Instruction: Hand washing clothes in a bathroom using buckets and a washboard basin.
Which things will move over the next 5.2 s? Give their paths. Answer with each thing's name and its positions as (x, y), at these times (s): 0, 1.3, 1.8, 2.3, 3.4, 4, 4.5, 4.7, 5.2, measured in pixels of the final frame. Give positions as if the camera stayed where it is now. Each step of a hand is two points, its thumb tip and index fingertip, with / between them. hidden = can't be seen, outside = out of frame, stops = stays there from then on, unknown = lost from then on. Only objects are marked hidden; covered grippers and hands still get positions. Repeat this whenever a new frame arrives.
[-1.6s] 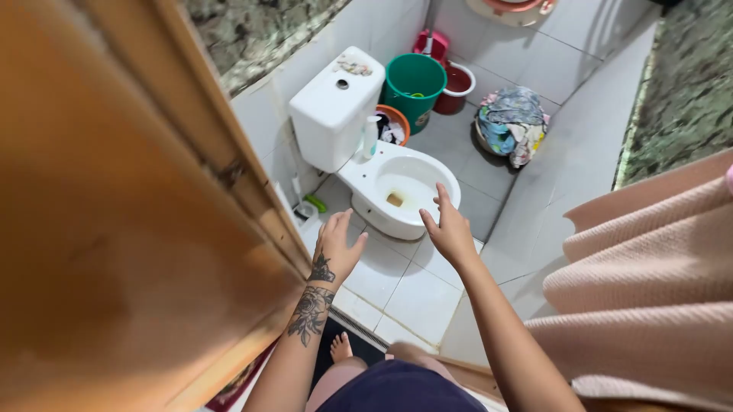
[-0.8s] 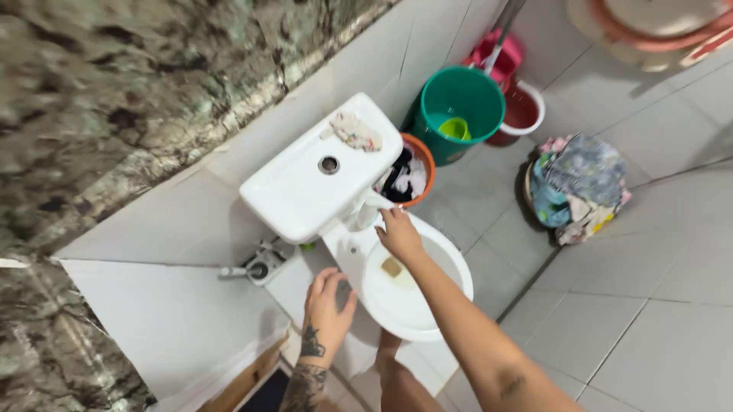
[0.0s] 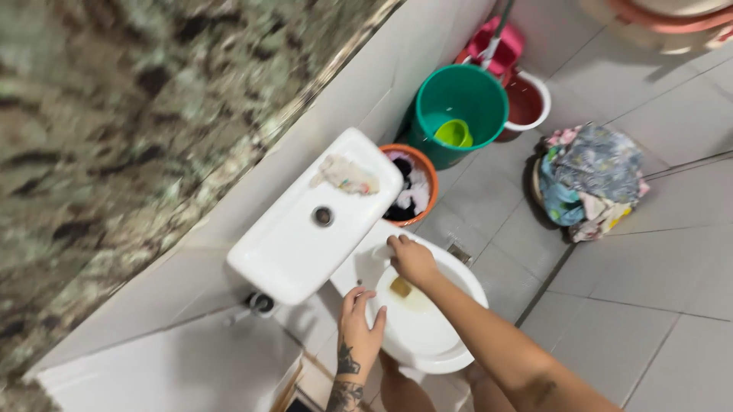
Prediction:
small white bottle: (384, 252) (661, 96) (541, 136) stops
lime green water dipper: (454, 134) (454, 134) (454, 134) (454, 134) (457, 131) (515, 73) outside outside outside
left hand: (383, 309)/(373, 295) (633, 126)/(623, 100) (544, 120)/(537, 107) (527, 124)/(519, 114) (478, 141)/(463, 136) (523, 93)/(499, 72) outside outside outside
right hand: (395, 262)/(392, 245) (675, 83)/(685, 77) (548, 131)/(554, 128) (545, 135)/(554, 126) (464, 118)/(463, 123) (520, 86)/(520, 83) outside outside outside

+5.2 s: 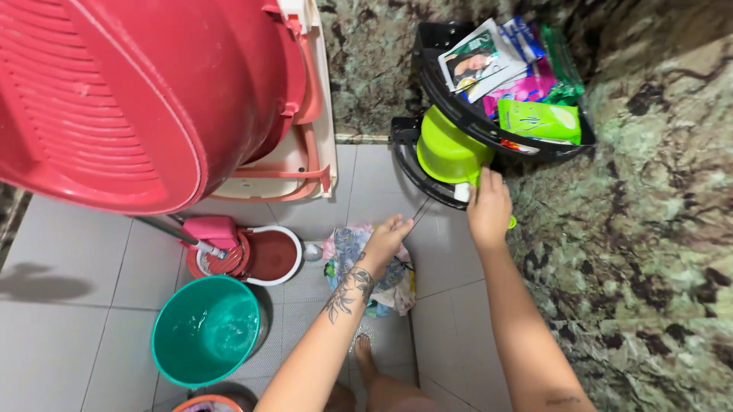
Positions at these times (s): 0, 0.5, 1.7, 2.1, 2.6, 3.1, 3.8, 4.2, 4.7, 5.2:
lime green water dipper: (454, 147) (419, 144) (419, 144) (419, 144) hidden hidden hidden hidden hidden hidden
red washboard basin: (126, 97) (126, 97) (126, 97) (126, 97) (132, 38) outside (233, 375) outside outside outside
left hand: (409, 222)/(401, 216) (302, 246)/(294, 237) (78, 377)/(76, 366) (93, 247)/(91, 242) (107, 172)/(152, 170) (49, 201)/(126, 183) outside/(286, 409) outside outside outside
right hand: (472, 189)/(485, 167) (401, 185)/(406, 173) outside outside outside outside outside outside outside outside

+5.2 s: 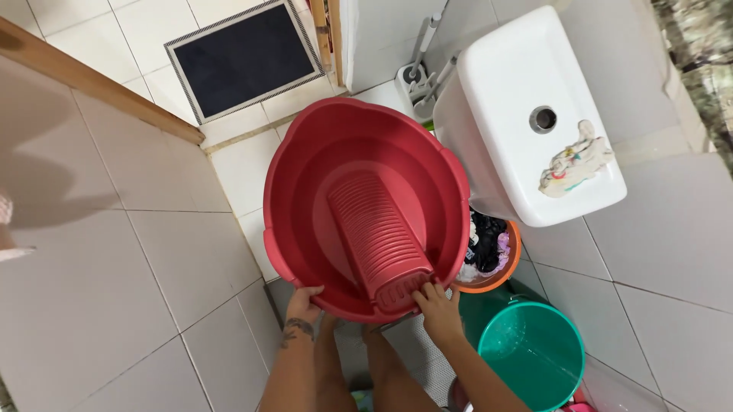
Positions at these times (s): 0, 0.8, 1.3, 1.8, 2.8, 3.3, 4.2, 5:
left hand: (320, 286)/(311, 269) (320, 269)/(293, 272) (237, 256)/(244, 245) (70, 136)/(113, 135) outside outside outside outside
right hand: (431, 309)/(415, 294) (425, 304)/(418, 291) (342, 207)/(339, 199) (192, 97)/(188, 97) outside outside outside outside

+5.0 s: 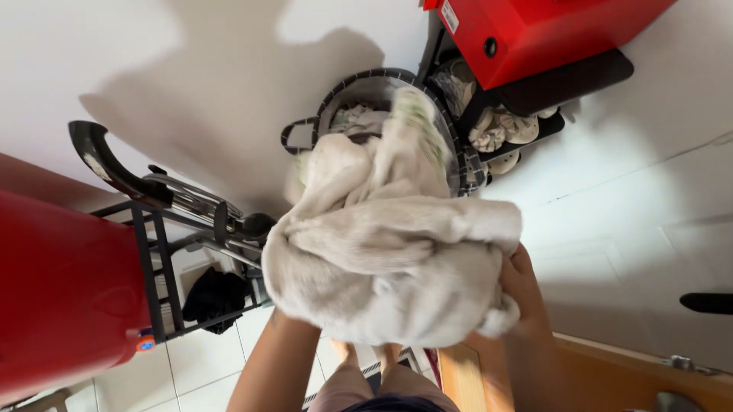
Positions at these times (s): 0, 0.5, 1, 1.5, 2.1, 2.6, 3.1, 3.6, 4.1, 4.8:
bundle of white and green-patterned cloths: (389, 240) (366, 379) (377, 317) (368, 293) (368, 293) (368, 293) (368, 293) hidden hidden hidden
bundle of floral and dark brown clothes: (361, 121) (361, 121) (361, 121) (361, 121) (401, 133) (381, 295) (368, 345) (359, 292) (365, 278) (365, 278)
left hand: (341, 213)/(344, 219) (325, 291)/(323, 297) (346, 303)/(344, 304) (351, 206)/(350, 218) (348, 194)/(362, 226) (337, 228)/(363, 226) (340, 314)/(354, 317) (356, 299)/(363, 301) (367, 209)/(366, 235) (365, 207)/(372, 231)
right hand: (472, 264)/(473, 207) (416, 362)/(389, 312) (376, 319)/(382, 296) (372, 182)/(396, 137) (438, 147)/(461, 113) (431, 279)/(438, 232) (397, 347)/(395, 333) (393, 303)/(393, 296) (379, 193)/(395, 145) (414, 168)/(424, 141)

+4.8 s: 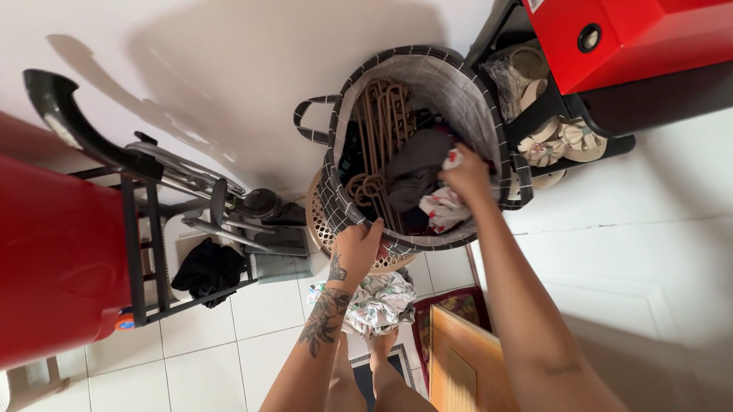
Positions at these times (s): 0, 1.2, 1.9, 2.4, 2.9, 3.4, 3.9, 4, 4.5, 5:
bundle of gray, maroon, navy and cherry-print clothes: (433, 183) (365, 326) (379, 310) stops
sage green garment: (480, 185) (480, 185) (398, 208) (485, 233) (372, 337) hidden hidden hidden (350, 331) (350, 331)
bunch of tan hangers: (381, 137) (381, 137) (381, 137) (381, 137) (381, 137) (381, 137) (423, 158) (433, 156) (486, 163) (206, 350)
left hand: (380, 220)/(384, 248) (318, 330)/(333, 329) (370, 241)/(382, 259) (382, 238)/(388, 258) (382, 234)/(391, 255) (387, 236)/(395, 260) (384, 243)/(394, 265) (386, 240)/(397, 262) (423, 301)/(394, 268) (303, 332)/(205, 332)
right hand: (441, 175)/(458, 145) (389, 322)/(384, 311) (408, 206)/(418, 182) (537, 252)/(537, 217) (374, 330)/(372, 320) (380, 177)/(391, 155) (413, 154)/(435, 139) (432, 156)/(448, 141) (552, 179)/(601, 124) (320, 297)/(317, 299)

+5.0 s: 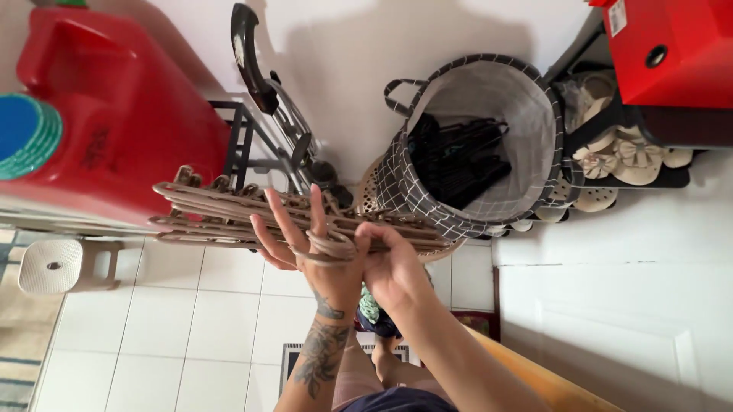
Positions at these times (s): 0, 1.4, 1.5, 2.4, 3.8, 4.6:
bunch of tan hangers: (292, 223) (382, 261) (383, 259) (382, 255) (354, 234) (377, 242)
bunch of black hangers: (467, 180) (467, 180) (467, 180) (463, 162) (382, 96) (406, 126)
left hand: (371, 221)/(312, 190) (404, 222)/(406, 220) (405, 219)/(408, 219) (397, 220)/(382, 190) (428, 259)/(422, 199) (432, 225)/(408, 206)
right hand: (373, 228)/(371, 229) (466, 205)/(455, 184) (466, 204)/(455, 183) (458, 205)/(447, 190) (423, 248)/(407, 200) (450, 167)/(437, 144)

